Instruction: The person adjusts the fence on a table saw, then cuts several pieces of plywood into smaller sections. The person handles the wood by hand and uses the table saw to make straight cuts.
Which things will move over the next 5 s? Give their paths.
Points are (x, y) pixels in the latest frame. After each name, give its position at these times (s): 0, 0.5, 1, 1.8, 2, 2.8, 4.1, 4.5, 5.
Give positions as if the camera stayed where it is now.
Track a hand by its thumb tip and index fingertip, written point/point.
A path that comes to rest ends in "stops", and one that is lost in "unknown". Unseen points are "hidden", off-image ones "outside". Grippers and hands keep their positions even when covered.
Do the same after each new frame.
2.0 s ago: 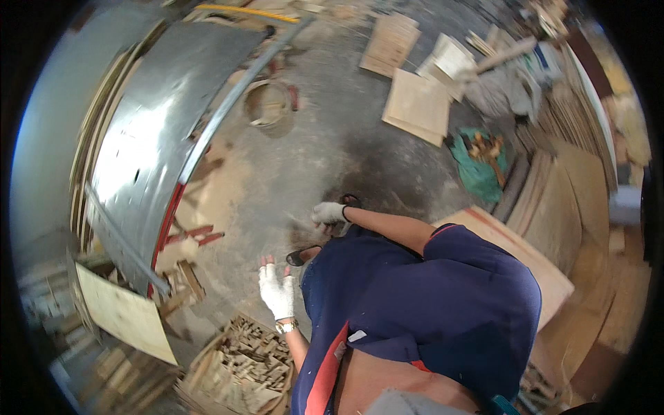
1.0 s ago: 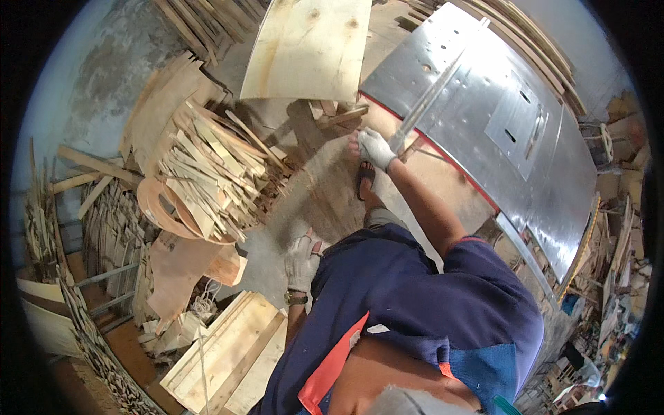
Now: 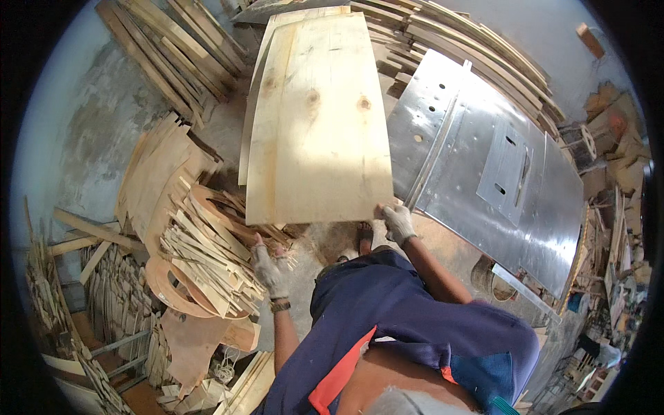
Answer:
large plywood sheet: (320, 119) (391, 156) (438, 215) (478, 284) (483, 287) (503, 284) (506, 251) (513, 233) (516, 216)
left hand: (280, 245)/(258, 236) (347, 280)/(340, 258) (316, 218)/(333, 201) (437, 319)/(435, 308) (457, 327)/(456, 320) (499, 330)/(496, 333) (473, 291)/(479, 265) (482, 265)/(487, 239) (490, 244)/(496, 219)
right hand: (382, 205)/(379, 210) (496, 248)/(503, 247) (554, 350)/(563, 346) (537, 354)/(541, 349) (536, 359)/(539, 357) (542, 336)/(541, 337) (529, 311)/(529, 309) (539, 291)/(538, 290) (545, 272)/(543, 272)

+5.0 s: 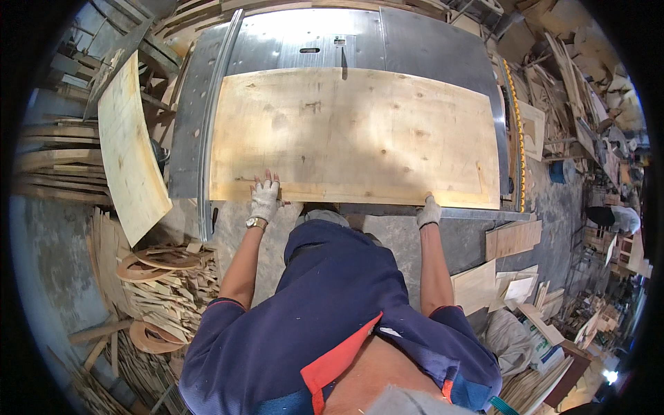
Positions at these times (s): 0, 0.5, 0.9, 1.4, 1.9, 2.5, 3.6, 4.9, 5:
large plywood sheet: (355, 135) (348, 133) (352, 125) (366, 101) (365, 105) (369, 105) hidden (428, 85) (428, 85)
small plywood panel: hidden hidden hidden hidden hidden hidden (285, 88) (291, 52) (293, 62)
left hand: (285, 205)/(275, 174) (288, 203)/(275, 170) (289, 191)/(277, 160) unknown
right hand: (429, 190)/(427, 191) (403, 201)/(412, 189) (384, 193)/(387, 169) (390, 164)/(392, 141) (390, 169)/(394, 145) (389, 161)/(392, 139) unknown

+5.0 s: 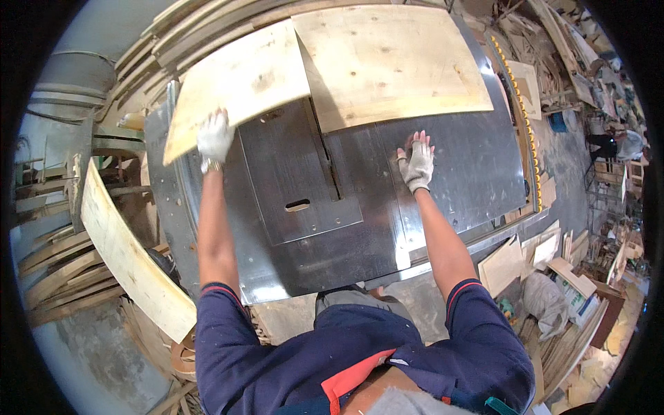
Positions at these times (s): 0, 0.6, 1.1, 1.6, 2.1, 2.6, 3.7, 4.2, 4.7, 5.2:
large plywood sheet: (394, 64) (394, 64) (394, 64) (394, 64) (394, 64) (394, 64) (444, 155) (437, 294) (368, 333) (337, 299)
small plywood panel: (244, 83) (347, 338) (495, 379) (540, 337) (495, 336) stops
left hand: (229, 125)/(223, 112) (338, 350)/(324, 348) (406, 373)/(404, 363) (433, 362)/(440, 355) (386, 344)/(387, 337) (387, 320)/(382, 311) (395, 279)/(387, 267) (379, 331)/(380, 326) (316, 386)/(318, 381) (292, 360)/(294, 357)
right hand: (400, 150)/(418, 133) (409, 324)/(385, 320) (477, 381)/(477, 373) (511, 332)/(508, 328) (448, 302)/(443, 300) (477, 145)/(470, 145) (497, 210)/(490, 209) (485, 331)/(478, 324) (483, 335)/(478, 331) (427, 340)/(435, 319)

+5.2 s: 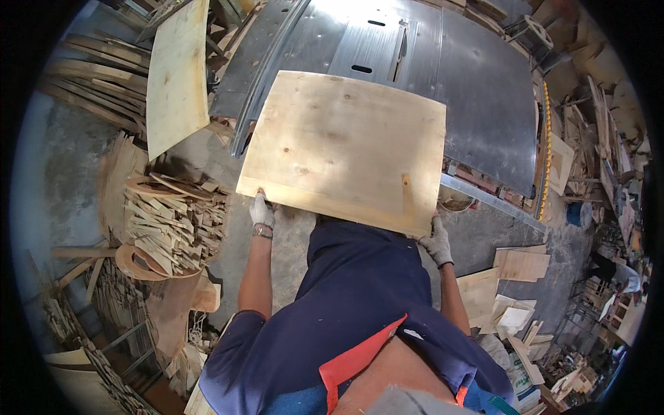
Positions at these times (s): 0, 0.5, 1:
large plywood sheet: (348, 148) (342, 133) (347, 106)
left hand: (259, 187)/(263, 188) (265, 172)/(249, 169) (314, 163)/(314, 134)
right hand: (415, 233)/(431, 210) (394, 216)/(415, 196) (401, 187)/(425, 164)

